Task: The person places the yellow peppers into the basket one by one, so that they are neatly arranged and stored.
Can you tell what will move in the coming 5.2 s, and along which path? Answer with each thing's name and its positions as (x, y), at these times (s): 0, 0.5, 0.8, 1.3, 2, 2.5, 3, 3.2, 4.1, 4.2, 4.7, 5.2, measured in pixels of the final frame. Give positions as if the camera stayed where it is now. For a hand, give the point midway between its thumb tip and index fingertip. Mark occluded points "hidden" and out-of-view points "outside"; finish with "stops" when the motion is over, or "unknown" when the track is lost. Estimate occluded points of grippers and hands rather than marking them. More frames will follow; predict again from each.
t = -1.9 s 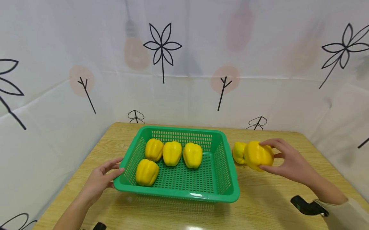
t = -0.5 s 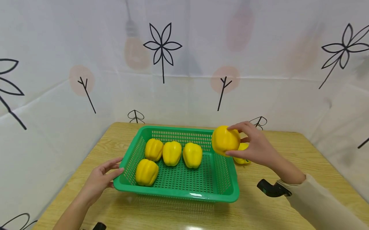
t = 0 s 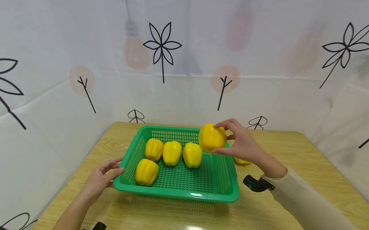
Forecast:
yellow bell pepper: (212, 139) (197, 141) (188, 143) (175, 155) (173, 175) (168, 175) stops
yellow bell pepper: (242, 159) (242, 159) (242, 159) (242, 159) (242, 159) (242, 159) (242, 159) (242, 159) (242, 159) (242, 159) (242, 159) (247, 153)
right hand: (219, 141) (202, 143) (194, 145) (180, 156) (178, 175) (177, 170) (188, 157) (194, 156) (222, 153) (225, 153) (238, 153) (247, 154)

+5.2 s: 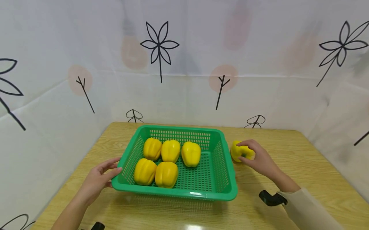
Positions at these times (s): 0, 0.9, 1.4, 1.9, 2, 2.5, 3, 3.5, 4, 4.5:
yellow bell pepper: (242, 151) (242, 158) (245, 162) (244, 168) (244, 168) (244, 166) (245, 156) (238, 150) (222, 149) (202, 151)
right hand: (244, 153) (249, 158) (252, 161) (251, 169) (251, 169) (250, 167) (254, 159) (247, 153) (231, 151) (212, 153)

